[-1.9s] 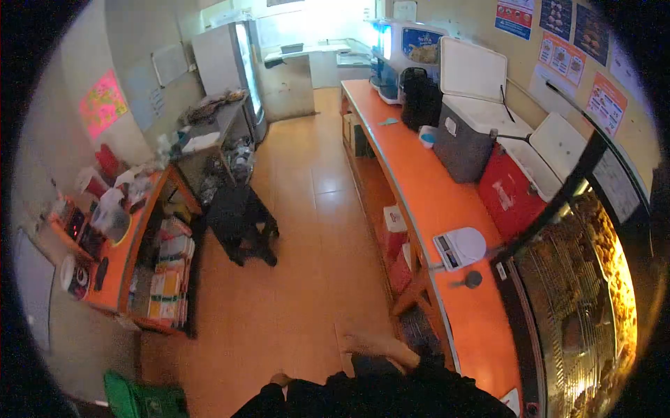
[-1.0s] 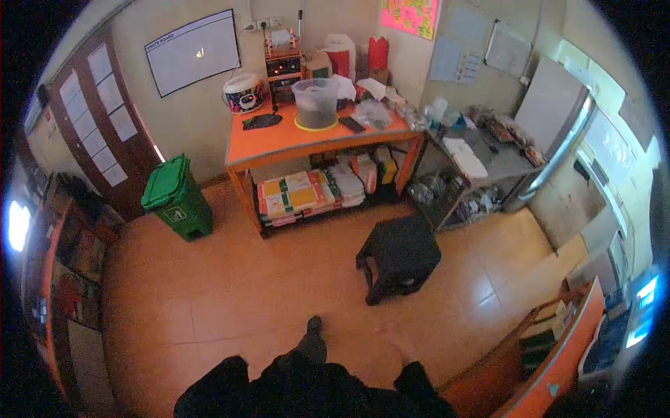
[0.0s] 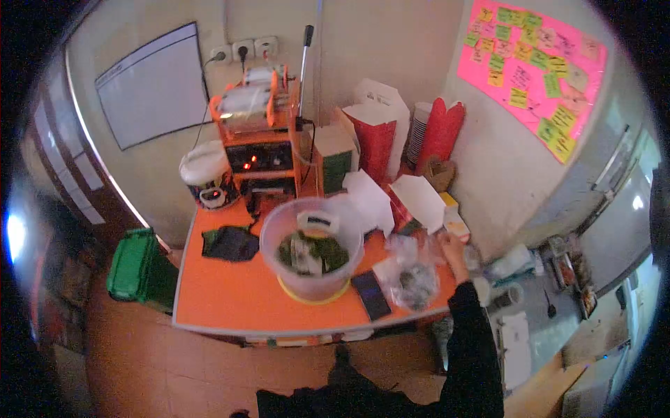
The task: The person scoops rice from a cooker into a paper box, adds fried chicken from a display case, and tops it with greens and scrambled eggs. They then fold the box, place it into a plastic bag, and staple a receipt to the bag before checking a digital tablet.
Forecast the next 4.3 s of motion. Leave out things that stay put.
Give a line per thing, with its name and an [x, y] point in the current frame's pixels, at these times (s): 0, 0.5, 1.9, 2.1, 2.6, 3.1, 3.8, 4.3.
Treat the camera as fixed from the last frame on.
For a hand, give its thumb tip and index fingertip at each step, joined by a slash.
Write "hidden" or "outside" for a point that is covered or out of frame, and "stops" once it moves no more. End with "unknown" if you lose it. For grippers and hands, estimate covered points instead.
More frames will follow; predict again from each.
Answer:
brown paper food box: hidden hidden [214, 293] [197, 318] outside hidden hidden hidden
left hand: [259, 384]/[257, 386] [253, 379]/[254, 381] [216, 328]/[208, 290] [194, 348]/[195, 308] outside/[259, 406] unknown
right hand: [438, 240]/[439, 240] [426, 162]/[430, 162] [218, 301]/[218, 293] [198, 326]/[202, 322] outside unknown

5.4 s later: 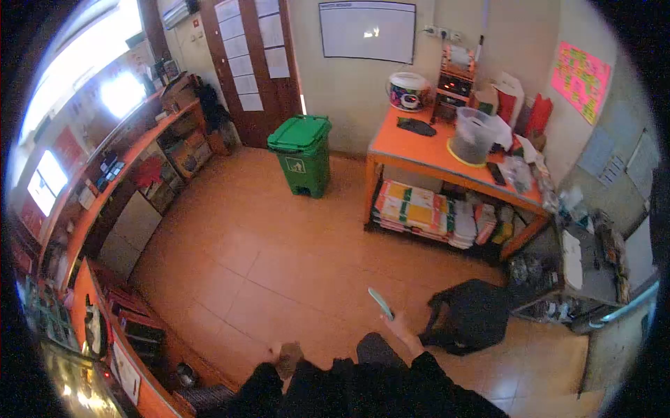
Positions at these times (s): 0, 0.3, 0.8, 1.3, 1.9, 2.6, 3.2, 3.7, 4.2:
brown paper food box: [289, 358] [278, 294] [270, 209] [324, 67] [363, 57] [369, 67] [378, 69] [380, 71] [383, 72]
light blue rice paddle: [381, 303] [388, 224] [307, 138] [380, 72] [401, 79] [429, 50] [435, 43] [422, 83] [420, 84]
white rice cooker lid: [409, 80] [409, 80] [409, 80] [409, 80] [408, 89] [431, 67] [445, 73] stops
left hand: [284, 349]/[275, 344] [273, 309]/[268, 312] [267, 204]/[263, 211] [318, 74]/[323, 63] [361, 57]/[367, 51] [363, 67]/[374, 65] [371, 66]/[382, 68] [373, 69]/[383, 69] [376, 71]/[387, 71]
right hand: [383, 316]/[391, 313] [382, 234]/[390, 236] [312, 138]/[316, 138] [375, 74]/[381, 74] [399, 79]/[405, 78] [421, 49]/[428, 48] [427, 45]/[431, 42] [418, 78]/[422, 79] [416, 79]/[416, 82]

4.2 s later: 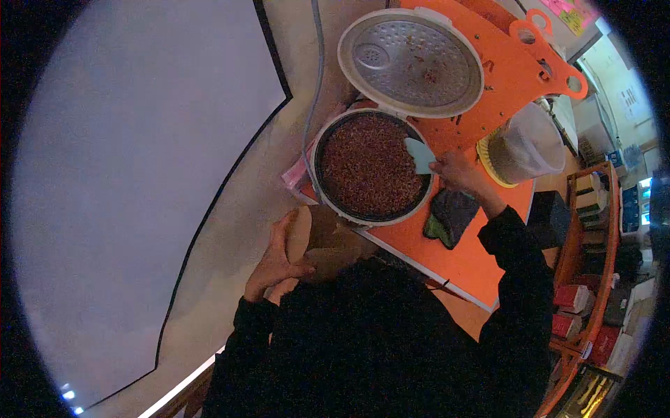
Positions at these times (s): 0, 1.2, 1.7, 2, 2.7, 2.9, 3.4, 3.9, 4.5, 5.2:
brown paper food box: [319, 242] [298, 223] [321, 180] [361, 168] [367, 192] [321, 190] [299, 210] [306, 214] [323, 209] [359, 228]
light blue rice paddle: [423, 158] [423, 162] [438, 160] [448, 148] [405, 176] [448, 145] [414, 164] [415, 166] [428, 175] [413, 204]
left hand: [316, 272]/[292, 213] [298, 267]/[255, 195] [321, 223]/[283, 146] [357, 211]/[316, 127] [374, 236]/[324, 165] [330, 246]/[284, 197] [311, 248]/[246, 211] [317, 253]/[252, 211] [335, 252]/[259, 200] [365, 275]/[308, 209]
right hand: [430, 166]/[439, 177] [423, 159]/[426, 171] [441, 156]/[444, 168] [456, 152]/[454, 157] [459, 200]/[452, 168] [480, 160]/[485, 151] [421, 170]/[432, 171] [421, 166]/[429, 180] [436, 172]/[438, 185] [451, 222]/[450, 210]

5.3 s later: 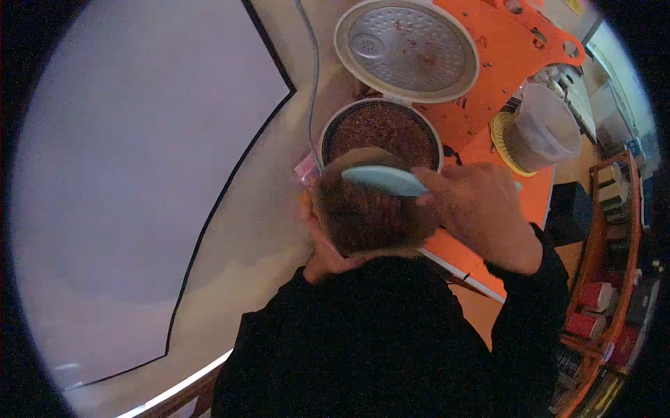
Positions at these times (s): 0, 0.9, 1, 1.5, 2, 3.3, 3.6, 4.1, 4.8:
brown paper food box: [372, 207] [315, 206] [311, 205] [334, 184] [377, 187] [355, 179] [296, 187] [253, 198] [282, 184]
light blue rice paddle: [387, 181] [440, 153] [434, 154] [438, 149] [402, 156] [384, 133] outside [421, 135] [417, 149]
white rice cooker lid: [406, 49] [406, 49] [406, 49] [406, 49] [406, 49] [406, 49] [406, 49] [386, 103] [403, 57]
left hand: [383, 251]/[337, 186] [328, 245]/[285, 203] [321, 248]/[275, 209] [345, 226]/[280, 185] [375, 221]/[320, 172] [346, 222]/[326, 193] [298, 235]/[289, 214] [249, 241]/[248, 226] [273, 226]/[275, 207]
right hand: [435, 196]/[432, 178] [448, 157]/[464, 154] [440, 156]/[456, 158] [450, 144]/[455, 159] [435, 160]/[441, 157] [441, 132]/[444, 116] [462, 22]/[468, 6] [436, 129]/[441, 106] [434, 152]/[435, 135]

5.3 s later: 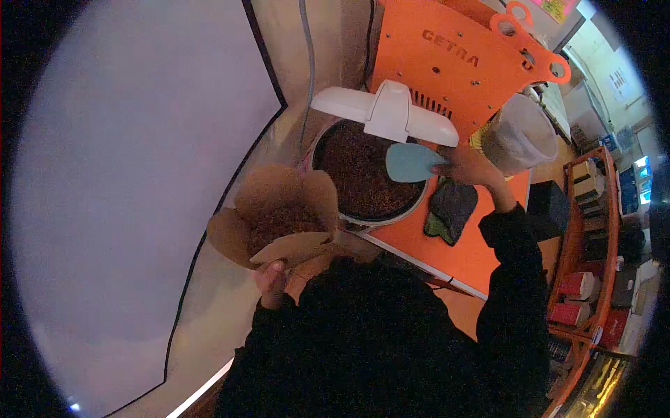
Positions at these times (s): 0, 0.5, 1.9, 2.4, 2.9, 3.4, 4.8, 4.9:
brown paper food box: [276, 219] [246, 234] [519, 407] [553, 404] [577, 379] [604, 340] [600, 332] [600, 332]
white rice cooker lid: [385, 115] [368, 166] hidden hidden hidden hidden hidden hidden
left hand: [273, 264]/[273, 243] [248, 281]/[245, 261] [524, 401]/[516, 398] [558, 394]/[553, 395] [582, 372]/[579, 371] [604, 337]/[602, 337] [619, 353]/[618, 351] [617, 359]/[617, 356]
right hand: [432, 175]/[434, 156] [447, 187]/[445, 173] outside/[512, 411] outside/[545, 415] [568, 411]/[567, 411] [589, 395]/[588, 396] outside outside

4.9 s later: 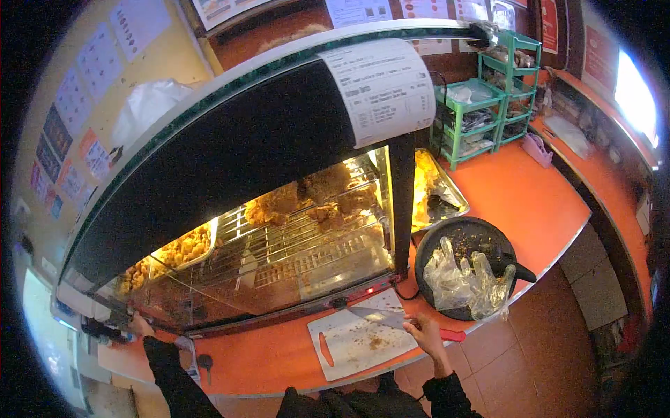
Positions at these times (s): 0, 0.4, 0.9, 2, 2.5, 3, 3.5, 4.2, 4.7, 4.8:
sliding glass display case door: [188, 287] [196, 283] [241, 285] [242, 272] stops
left hand: [133, 310]/[134, 309] [157, 309]/[148, 309] [197, 306]/[184, 299] [222, 375]/[226, 374] [235, 370]/[240, 371] [341, 371]/[344, 362] [302, 352]/[299, 341] [196, 371]/[188, 370] [181, 383]/[179, 377] [180, 385]/[178, 380]
right hand: [405, 325]/[409, 321] [364, 321]/[366, 313] [287, 363]/[288, 356] [335, 333]/[348, 327] [493, 302]/[490, 311] [428, 321]/[432, 316] [319, 347]/[315, 346] [168, 341]/[167, 321] [173, 253]/[175, 239] [175, 251]/[177, 237]

